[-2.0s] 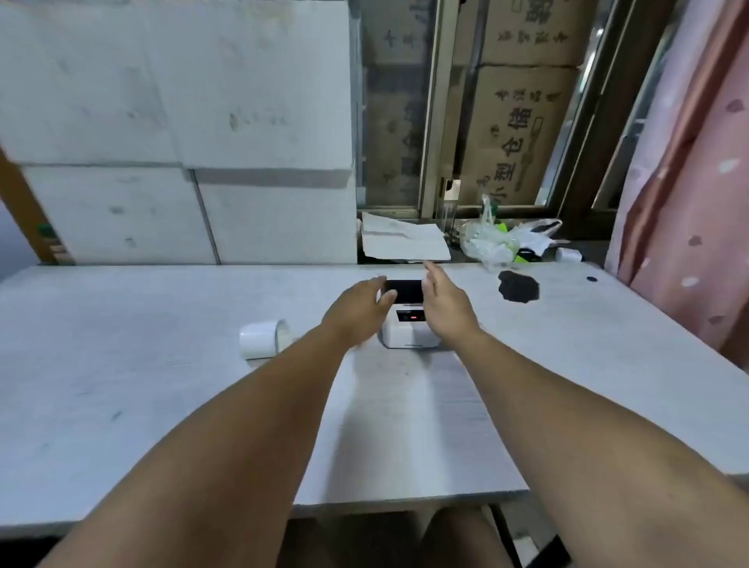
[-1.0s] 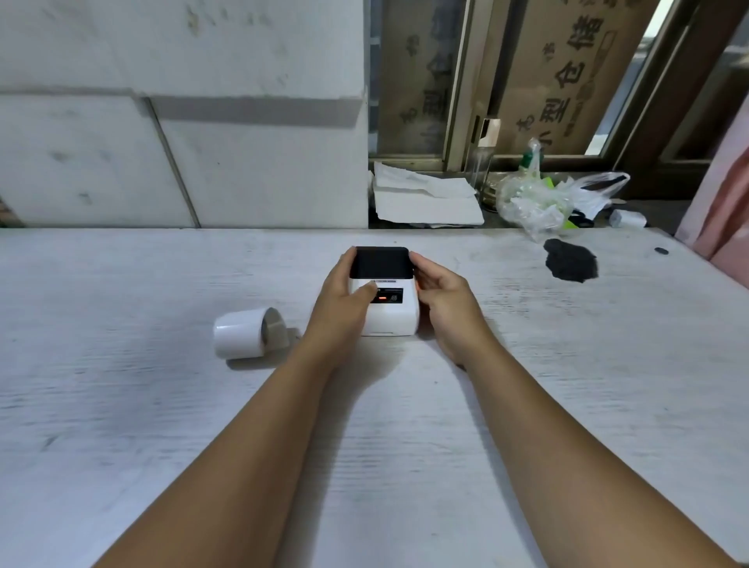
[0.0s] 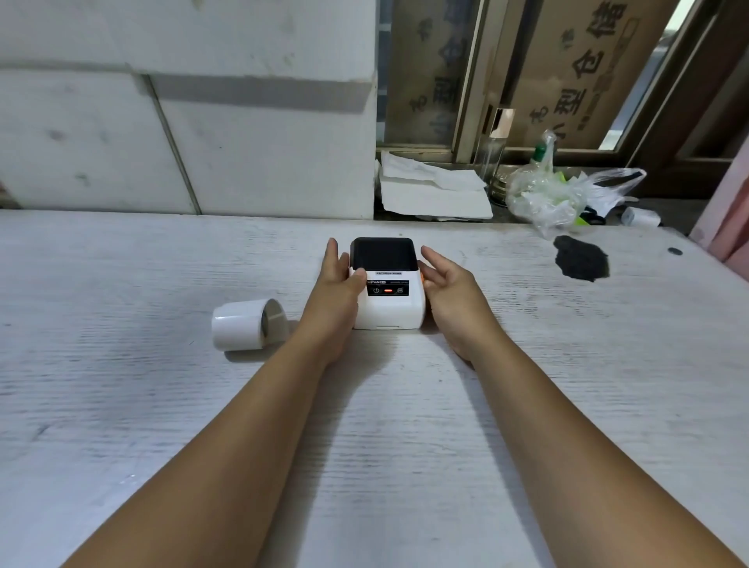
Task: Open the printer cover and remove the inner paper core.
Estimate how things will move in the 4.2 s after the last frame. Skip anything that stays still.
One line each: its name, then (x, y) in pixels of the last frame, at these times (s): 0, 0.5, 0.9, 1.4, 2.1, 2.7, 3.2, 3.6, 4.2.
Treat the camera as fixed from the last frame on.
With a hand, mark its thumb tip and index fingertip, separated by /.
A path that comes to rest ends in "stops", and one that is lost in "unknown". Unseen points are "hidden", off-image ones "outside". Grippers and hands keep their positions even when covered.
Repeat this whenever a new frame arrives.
white label printer with black cover: (387, 285) (388, 284) (386, 285) (406, 296) (390, 298) (395, 308) (397, 309) (398, 310) (402, 315)
left hand: (361, 269)/(332, 237) (362, 271)/(334, 237) (369, 272)/(345, 240) (376, 262)/(361, 281) (357, 279)/(363, 232) (376, 276)/(381, 254) (372, 280)/(382, 256) (373, 280)/(388, 255) (379, 279)/(383, 249)
right hand: (428, 282)/(424, 245) (425, 291)/(430, 241) (426, 287)/(419, 259) (444, 276)/(433, 274) (429, 280)/(414, 239) (389, 278)/(372, 285) (392, 279)/(382, 286) (396, 283)/(385, 288) (399, 287)/(392, 291)

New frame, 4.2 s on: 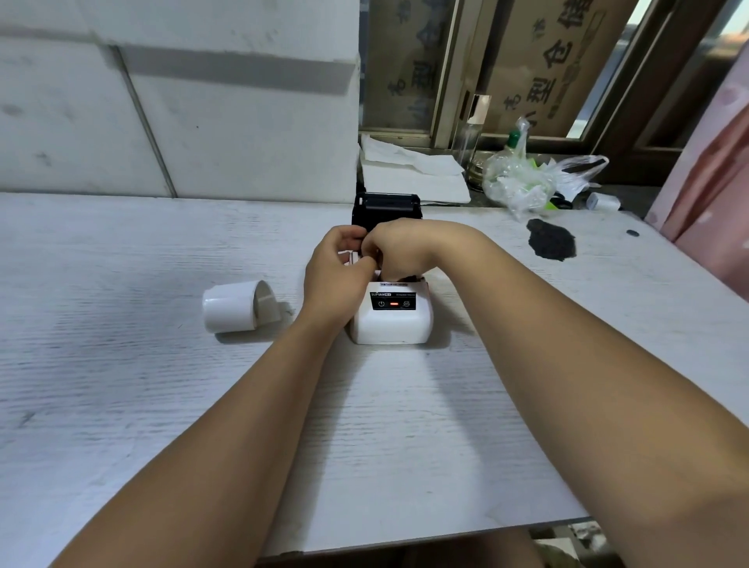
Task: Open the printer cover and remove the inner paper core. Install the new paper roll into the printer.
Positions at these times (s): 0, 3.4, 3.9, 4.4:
white label paper roll: (236, 306) (415, 225) (396, 229) (388, 238)
right hand: (386, 267)/(379, 272) (397, 237)/(419, 195) (378, 236)/(391, 185) (375, 262)/(395, 196)

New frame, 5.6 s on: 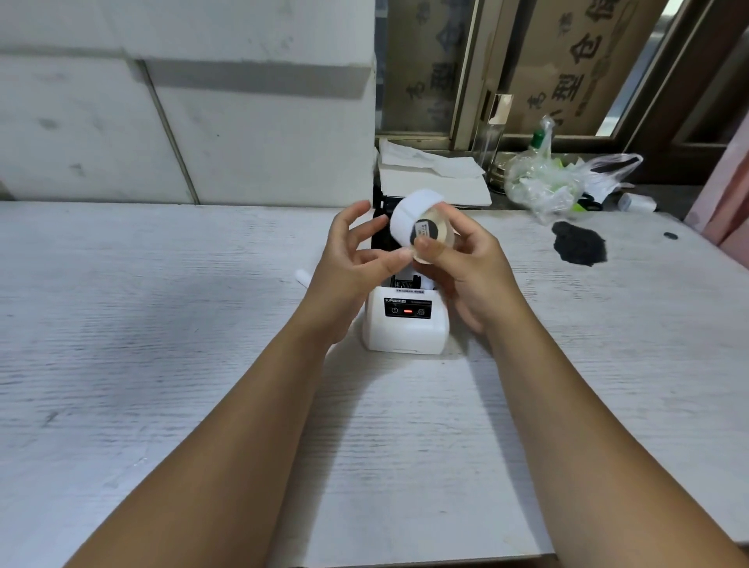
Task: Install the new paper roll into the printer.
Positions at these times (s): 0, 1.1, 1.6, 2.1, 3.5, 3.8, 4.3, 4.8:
white label paper roll: (424, 226) (399, 233) (409, 229) (409, 230) (398, 239) (396, 240) (393, 238) (385, 242)
left hand: (408, 253)/(377, 202) (401, 247)/(359, 202) (413, 265)/(380, 200) (384, 258)/(389, 212) (393, 250)/(404, 256) (390, 246)/(397, 262) (378, 241)/(373, 236) (394, 245)/(328, 214)
right hand: (412, 241)/(419, 209) (404, 250)/(403, 217) (403, 244)/(401, 222) (411, 250)/(411, 215) (404, 257)/(411, 217) (405, 261)/(408, 221) (397, 256)/(405, 216) (384, 266)/(389, 217)

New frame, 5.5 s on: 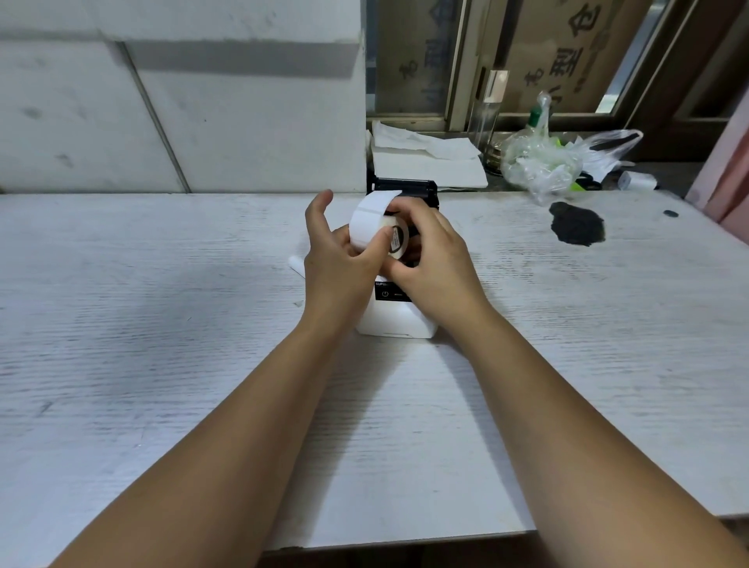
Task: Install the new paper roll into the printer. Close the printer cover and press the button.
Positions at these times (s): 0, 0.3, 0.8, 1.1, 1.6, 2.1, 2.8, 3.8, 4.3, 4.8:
white label printer with black cover: (396, 295) (396, 295) (403, 288) (413, 291) (405, 297) (403, 300) (405, 299) (408, 304) (404, 293) (409, 293)
white label paper roll: (378, 227) (393, 220) (416, 220) (414, 220) (394, 236) (387, 243) (386, 252) (399, 261) (403, 248) (404, 256)
left hand: (387, 225)/(333, 190) (383, 211)/(355, 193) (385, 253)/(402, 257) (409, 264)/(403, 284) (426, 298)/(422, 274) (433, 310)/(429, 272) (436, 310)/(430, 270) (430, 281)/(412, 232) (386, 251)/(370, 189) (386, 240)/(388, 245)
right hand: (372, 252)/(380, 209) (383, 235)/(397, 200) (422, 241)/(418, 201) (418, 240)/(420, 199) (403, 257)/(396, 220) (399, 264)/(398, 245) (398, 245)/(406, 271) (415, 252)/(398, 246) (425, 234)/(415, 233) (441, 203)/(420, 182)

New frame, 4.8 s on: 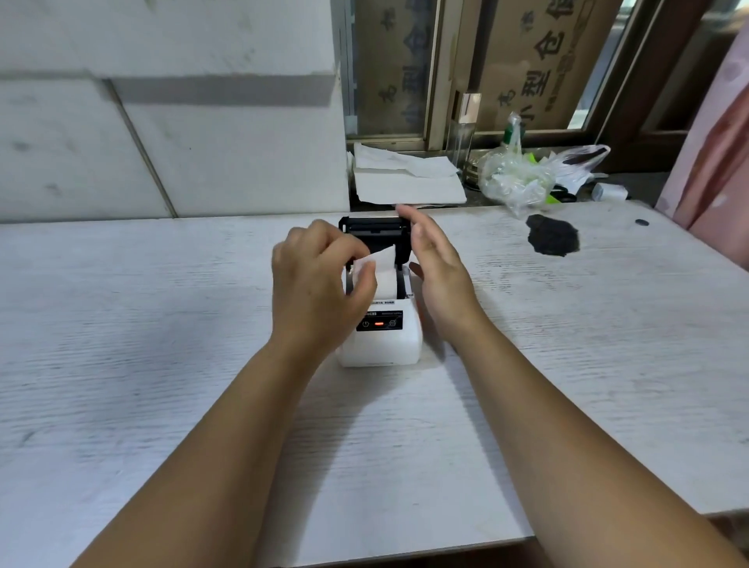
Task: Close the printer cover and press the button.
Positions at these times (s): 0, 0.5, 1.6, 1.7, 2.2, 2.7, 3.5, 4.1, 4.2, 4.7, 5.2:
white label printer with black cover: (382, 310) (384, 316) (375, 295) (375, 294) (381, 293) (367, 284) stops
white label paper roll: (378, 275) (383, 277) (365, 257) (365, 257) (362, 250) stops
left hand: (363, 259)/(365, 264) (364, 263)/(363, 262) (342, 254)/(338, 228) (345, 254)/(337, 226) (355, 271)/(335, 220) (353, 282)/(337, 233) (358, 283)/(365, 239) (358, 281)/(359, 237) (358, 281)/(361, 238) stops
right hand: (414, 222)/(394, 203) (391, 247)/(373, 257) (390, 259)/(374, 243) (388, 260)/(376, 239) (384, 269)/(391, 237) (391, 262)/(388, 239) (383, 289)/(374, 241) stops

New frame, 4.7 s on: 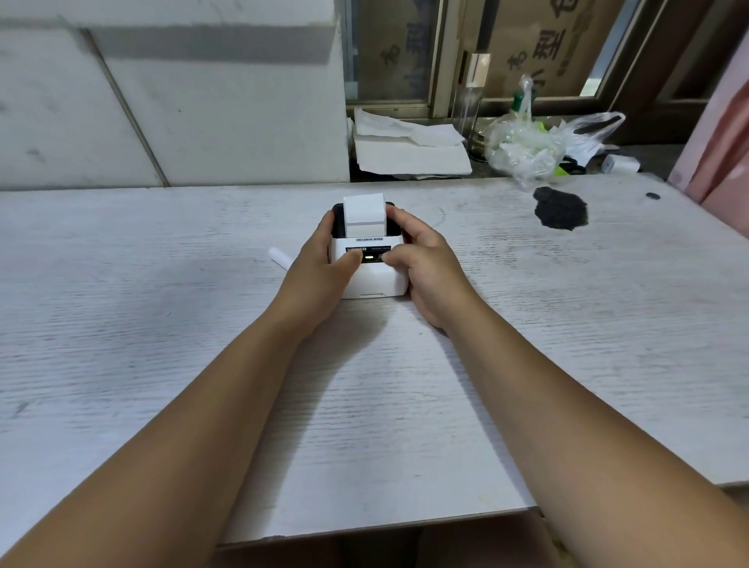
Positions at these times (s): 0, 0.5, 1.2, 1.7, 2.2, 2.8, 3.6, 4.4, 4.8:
left hand: (354, 252)/(366, 209) (354, 254)/(367, 208) (355, 255)/(361, 206) (354, 256)/(362, 206) (356, 255)/(342, 202) (354, 247)/(321, 215) (356, 254)/(368, 230) stops
right hand: (387, 265)/(375, 212) (387, 265)/(376, 211) (387, 262)/(378, 210) (385, 261)/(376, 210) (384, 260)/(385, 208) (381, 259)/(384, 206) (385, 248)/(393, 206) stops

